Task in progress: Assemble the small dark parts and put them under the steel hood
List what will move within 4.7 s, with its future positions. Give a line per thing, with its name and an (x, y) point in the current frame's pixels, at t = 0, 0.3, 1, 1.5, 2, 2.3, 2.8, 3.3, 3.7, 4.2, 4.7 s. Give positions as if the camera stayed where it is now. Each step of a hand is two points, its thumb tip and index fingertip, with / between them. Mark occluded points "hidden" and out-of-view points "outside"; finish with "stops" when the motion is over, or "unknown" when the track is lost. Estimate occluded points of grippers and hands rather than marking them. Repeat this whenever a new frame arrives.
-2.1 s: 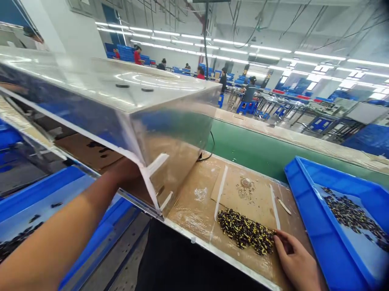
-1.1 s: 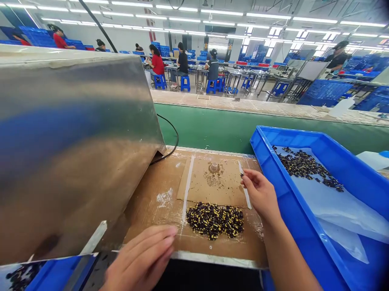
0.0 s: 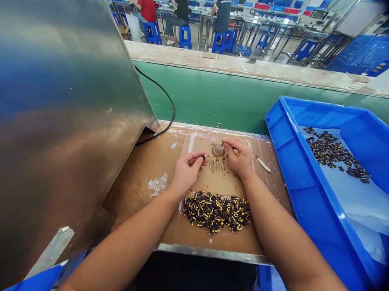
small dark oval shell: (203, 158) (203, 158) (202, 155) (204, 159) (206, 160) (209, 162) (205, 160) (207, 162) (205, 161) (207, 164) (209, 164)
small black and yellow part: (222, 144) (222, 144) (237, 134) (230, 140) (217, 165) (219, 167) (218, 165) (215, 167) stops
left hand: (204, 158)/(205, 154) (205, 158)/(206, 154) (203, 156)/(203, 154) (205, 159)/(205, 155) (208, 163)/(206, 161) (208, 166)/(209, 162) (207, 164)/(204, 161) (209, 166)/(206, 164) (206, 167)/(203, 162) (209, 168)/(206, 164) (209, 171)/(208, 166)
right hand: (227, 144)/(222, 141) (226, 144)/(221, 141) (240, 140)/(236, 134) (239, 143)/(235, 139) (219, 165)/(220, 162) (221, 166)/(223, 165) (222, 167)/(220, 162) (218, 171)/(217, 164) (216, 174)/(216, 166) (214, 175)/(213, 167) (215, 174)/(213, 168)

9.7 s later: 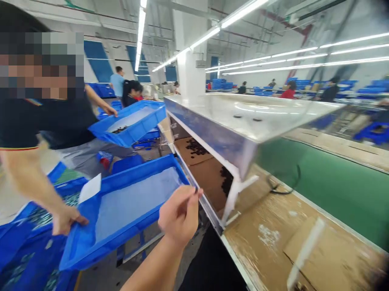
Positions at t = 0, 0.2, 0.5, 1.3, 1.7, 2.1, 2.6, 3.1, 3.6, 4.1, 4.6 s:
small dark oval shell: (196, 190) (285, 270) (360, 274) (338, 252) (338, 252) (338, 252) (337, 248) (334, 247) (344, 253) (358, 267) (369, 276)
left hand: (197, 198)/(197, 189) (270, 274)/(297, 280) (355, 276)/(362, 273) (348, 258)/(337, 250) (344, 257)/(339, 251) (344, 257)/(340, 251) (344, 254)/(335, 248) (342, 250)/(331, 246) (353, 257)/(336, 249) (366, 277)/(359, 266) (373, 283)/(370, 275)

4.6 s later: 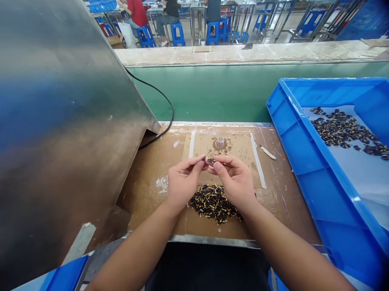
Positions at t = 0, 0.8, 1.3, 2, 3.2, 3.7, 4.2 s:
right hand: (215, 164)/(214, 159) (212, 169)/(207, 163) (213, 168)/(207, 164) (214, 167)/(210, 164) (307, 267)/(303, 261) (296, 261)/(286, 250) (309, 271)/(297, 259)

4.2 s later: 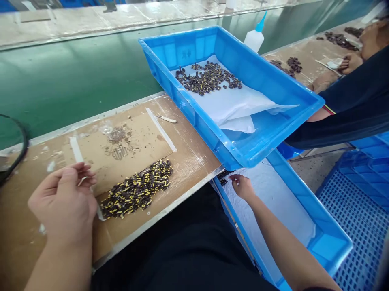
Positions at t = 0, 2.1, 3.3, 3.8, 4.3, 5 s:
small dark oval shell: hidden outside (76, 153) (75, 156) (65, 155) (58, 157)
small black and yellow part: hidden (98, 120) (99, 128) (88, 108) (110, 88) (105, 128)
right hand: (235, 182)/(229, 180) (93, 117)/(100, 115) (102, 125)/(93, 125) (88, 106)/(88, 106) (109, 85)/(114, 83) (102, 126)/(110, 125)

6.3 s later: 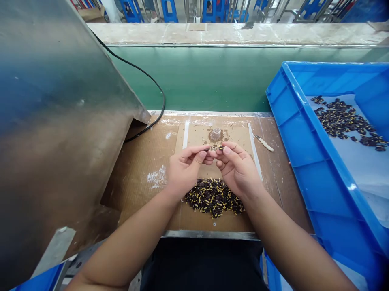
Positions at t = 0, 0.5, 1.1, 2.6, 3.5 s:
small dark oval shell: (207, 150) (201, 146) (200, 145) (205, 147) (208, 148)
small black and yellow part: (221, 148) (211, 150) stops
left hand: (207, 153)/(210, 146) (202, 146)/(201, 147) (203, 148)/(201, 146) (207, 151)/(205, 148) (209, 155)/(210, 150)
right hand: (223, 149)/(222, 146) (215, 157)/(214, 150) (217, 157)/(215, 152) (213, 157)/(210, 153) (216, 157)/(213, 155)

